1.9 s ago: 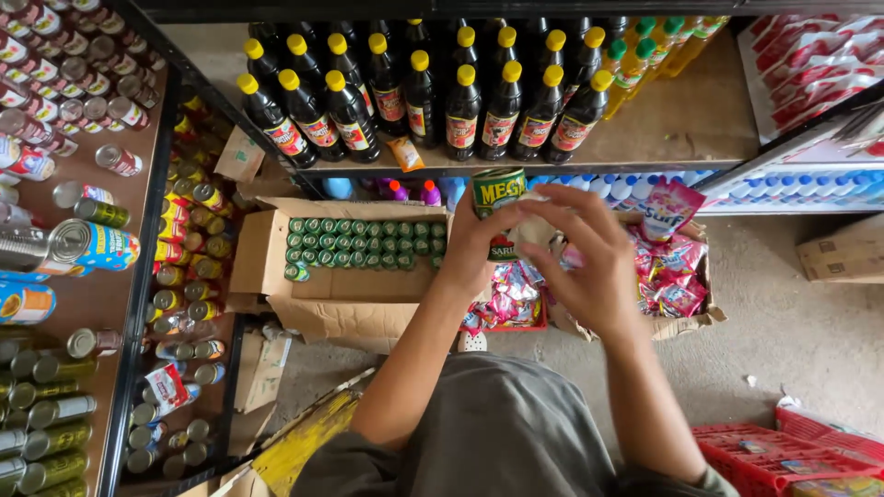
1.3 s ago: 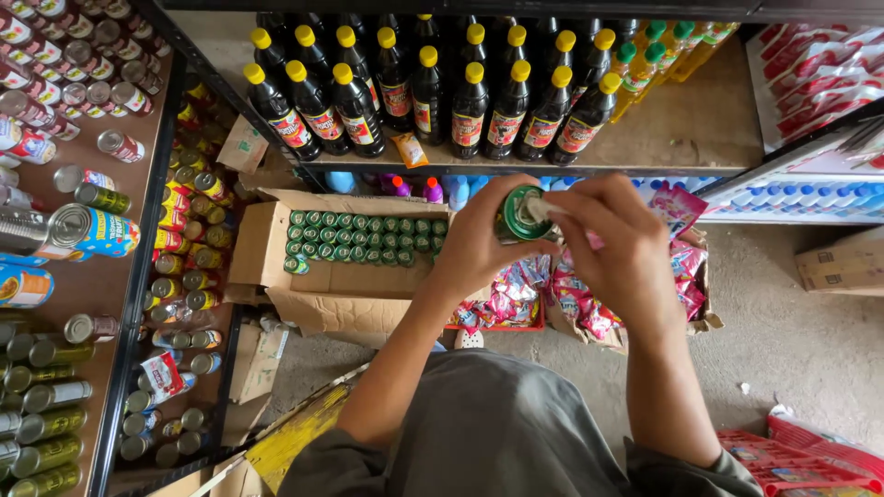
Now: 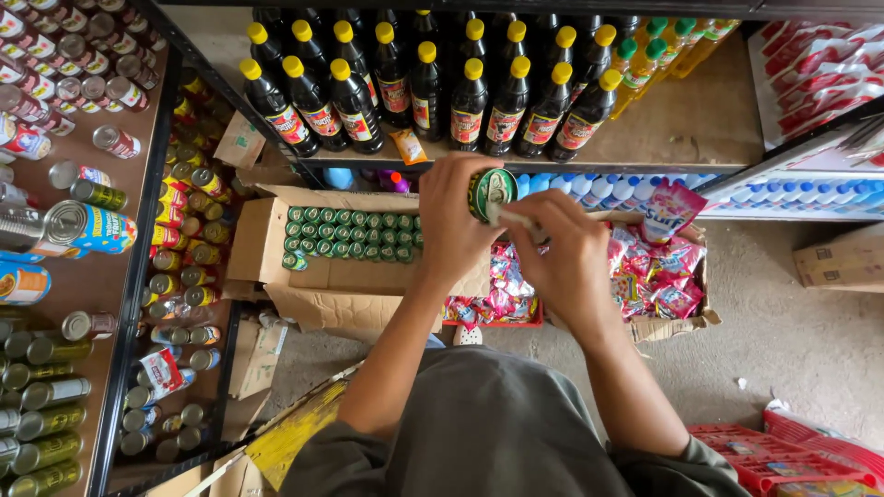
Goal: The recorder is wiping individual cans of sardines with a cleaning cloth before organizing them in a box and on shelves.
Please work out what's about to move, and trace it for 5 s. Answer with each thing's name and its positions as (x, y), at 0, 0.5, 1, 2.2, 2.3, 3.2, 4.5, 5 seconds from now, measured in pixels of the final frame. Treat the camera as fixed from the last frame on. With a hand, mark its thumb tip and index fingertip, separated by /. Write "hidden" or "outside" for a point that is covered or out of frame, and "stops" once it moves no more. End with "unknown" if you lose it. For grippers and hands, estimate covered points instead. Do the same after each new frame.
green Mega sardine can: (490, 195) (496, 198) (496, 201) (492, 193) (489, 205) (476, 197) (325, 202) (345, 194)
small white cleaning cloth: (508, 217) (483, 218) (482, 228) (500, 217) (512, 209) (471, 218) (301, 201) (314, 200)
left hand: (516, 203)/(504, 168) (518, 207)/(507, 177) (517, 208)/(511, 178) (508, 207)/(507, 166) (507, 209)/(503, 170) (491, 210)/(488, 178) (350, 204)/(325, 172) (310, 163)/(347, 172)
right hand: (507, 212)/(503, 208) (497, 216)/(489, 217) (495, 221)/(487, 218) (511, 210)/(499, 206) (519, 204)/(508, 201) (476, 209)/(467, 204) (313, 199)/(296, 194) (325, 211)/(304, 207)

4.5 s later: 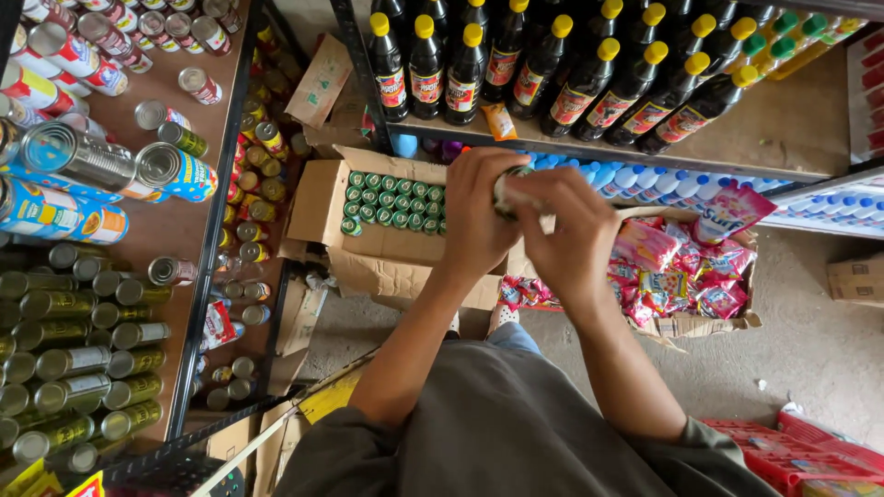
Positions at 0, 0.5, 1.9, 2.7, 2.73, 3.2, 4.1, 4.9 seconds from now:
green Mega sardine can: (510, 191) (496, 178) (487, 195) (500, 179) (498, 180) (500, 189) (501, 186) (488, 187)
small white cleaning cloth: (508, 191) (518, 190) (505, 201) (484, 216) (485, 220) (519, 204) (492, 214) (511, 191)
left hand: (528, 194)/(528, 161) (470, 142)/(498, 153) (466, 159)/(495, 173) (473, 147)/(499, 161) (470, 145)/(492, 158) (472, 147)/(501, 162) (473, 148)/(504, 166) (466, 148)/(496, 163)
right hand: (517, 190)/(510, 184) (525, 203)/(508, 197) (505, 207)/(499, 208) (498, 213)/(492, 214) (499, 217)/(491, 218) (517, 202)/(511, 204) (504, 213)/(498, 216) (512, 197)/(497, 201)

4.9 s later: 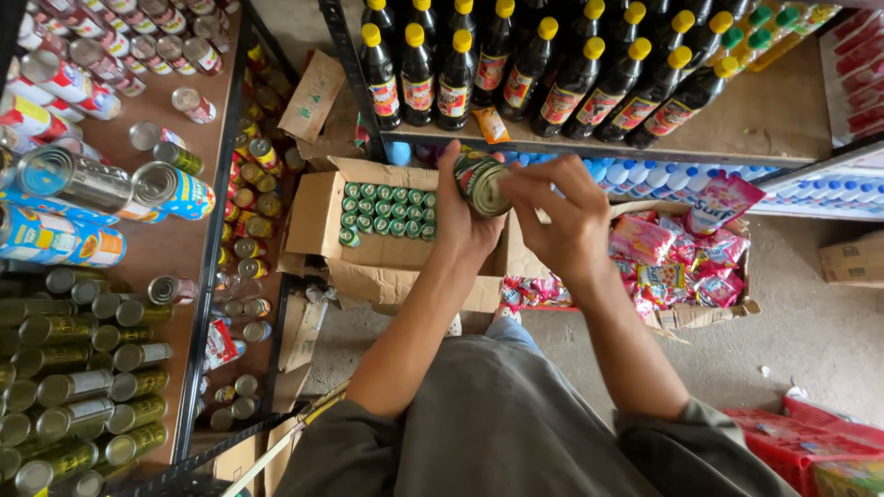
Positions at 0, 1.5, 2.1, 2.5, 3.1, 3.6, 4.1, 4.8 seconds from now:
green Mega sardine can: (483, 181) (487, 239) (471, 236) hidden hidden hidden hidden hidden
small white cleaning cloth: (507, 179) (490, 271) (476, 269) (474, 262) (528, 169) (636, 14) outside outside
left hand: (460, 143)/(490, 157) (490, 253)/(491, 226) (471, 249)/(473, 227) (469, 241)/(471, 225) (532, 178)/(530, 147) (624, 46)/outside outside outside
right hand: (509, 186)/(494, 190) (489, 265)/(484, 261) (473, 260)/(472, 255) (472, 248)/(475, 239) (531, 159)/(527, 133) (632, 29)/outside outside outside

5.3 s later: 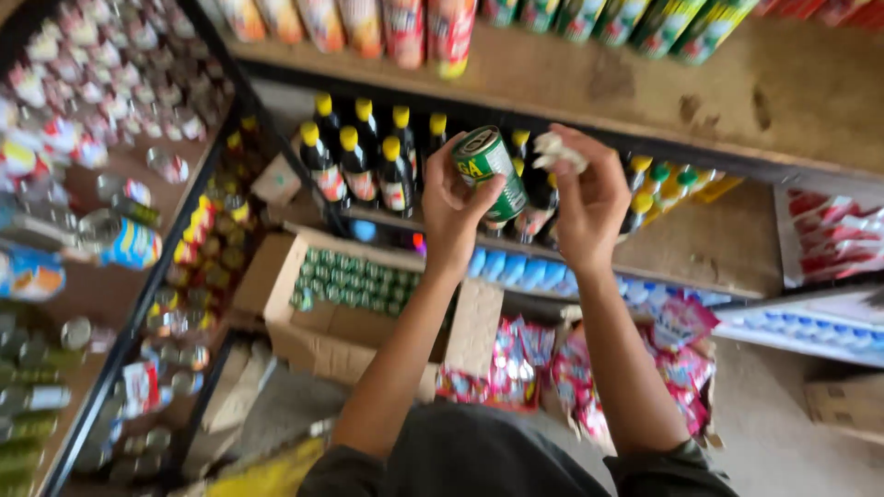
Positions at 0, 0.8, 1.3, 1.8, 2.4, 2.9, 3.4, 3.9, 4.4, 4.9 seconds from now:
small white cleaning cloth: (557, 152) (374, 319) (424, 294) (398, 304) (343, 319) (331, 307) (314, 285) (332, 270) (346, 276) (336, 303)
green Mega sardine can: (489, 174) (357, 313) (414, 320) (400, 320) (365, 293) (333, 314) (337, 304) (327, 281) (354, 273) (327, 312)
left hand: (504, 176)/(465, 138) (365, 290)/(356, 282) (421, 291)/(420, 283) (407, 291)/(414, 274) (350, 267)/(356, 258) (324, 279)/(333, 270) (333, 265)/(352, 254) (344, 256)/(368, 259) (358, 260)/(374, 254) (332, 288)/(359, 266)
right hand: (559, 161)/(562, 143) (386, 320)/(373, 315) (431, 301)/(420, 291) (401, 317)/(393, 306) (353, 322)/(334, 319) (346, 312)/(329, 305) (328, 291)/(313, 281) (334, 278)/(331, 267) (349, 282)/(343, 275) (338, 305)/(334, 302)

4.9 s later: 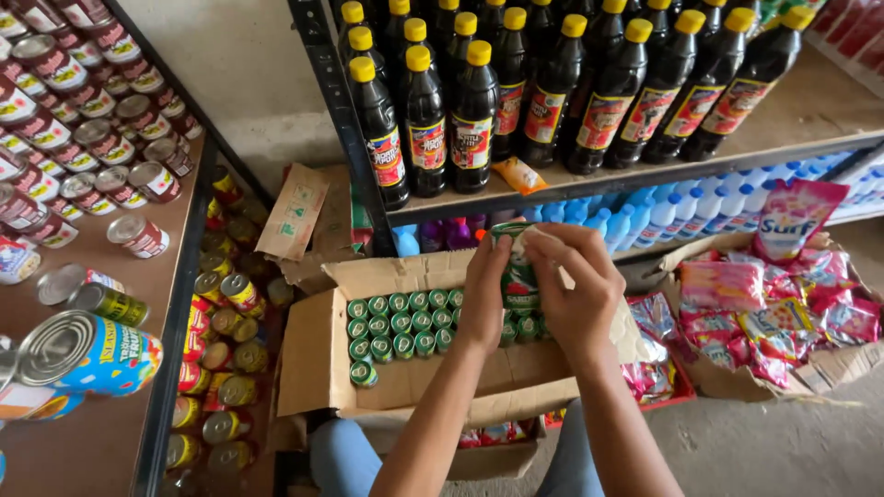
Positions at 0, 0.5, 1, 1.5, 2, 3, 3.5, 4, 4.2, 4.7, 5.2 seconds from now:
small white cleaning cloth: (526, 242) (539, 301) (527, 343) (512, 360) (526, 384) (530, 320) (504, 354) (495, 372) (524, 321) (501, 343) (503, 365)
green Mega sardine can: (517, 264) (523, 315) (513, 343) (507, 335) (515, 329) (525, 351) (509, 328) (498, 321) (524, 353) (505, 330) (507, 326)
left hand: (520, 215)/(504, 205) (526, 276)/(521, 249) (501, 313)/(510, 288) (492, 310)/(512, 307) (505, 308)/(518, 305) (514, 309)/(516, 283) (504, 304)/(519, 304) (483, 295)/(518, 294) (524, 311)/(531, 298) (486, 309)/(506, 306) (504, 306)/(514, 303)
right hand: (529, 245)/(525, 241) (541, 306)/(541, 299) (533, 347)/(532, 337) (517, 363)/(512, 363) (528, 379)/(522, 383) (536, 322)/(528, 323) (514, 354)/(504, 357) (502, 366)/(494, 372) (532, 325)/(523, 325) (515, 344)/(502, 350) (517, 365)/(509, 367)

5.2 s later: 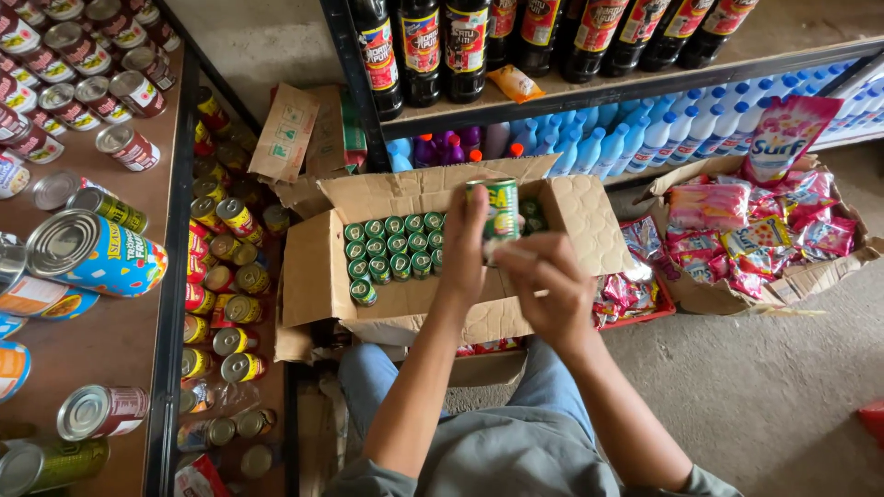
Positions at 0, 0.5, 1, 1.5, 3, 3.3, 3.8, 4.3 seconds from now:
small white cleaning cloth: (493, 250) (489, 254) (496, 218) (513, 200) (487, 269) (551, 196) (522, 237) (516, 253)
green Mega sardine can: (497, 215) (487, 216) (495, 222) (503, 228) (487, 227) (522, 238) (503, 232) (501, 233)
left hand: (494, 193)/(505, 195) (482, 193)/(492, 198) (478, 195)/(484, 189) (498, 198)/(509, 192) (474, 194)/(493, 200) (560, 279)/(533, 209) (518, 242)/(502, 201) (517, 237)/(501, 205)
right hand: (507, 250)/(498, 251) (496, 254)/(487, 257) (499, 223)/(493, 223) (512, 207)/(506, 203) (495, 266)/(490, 267) (555, 195)/(558, 188) (527, 238)/(523, 231) (513, 254)/(509, 250)

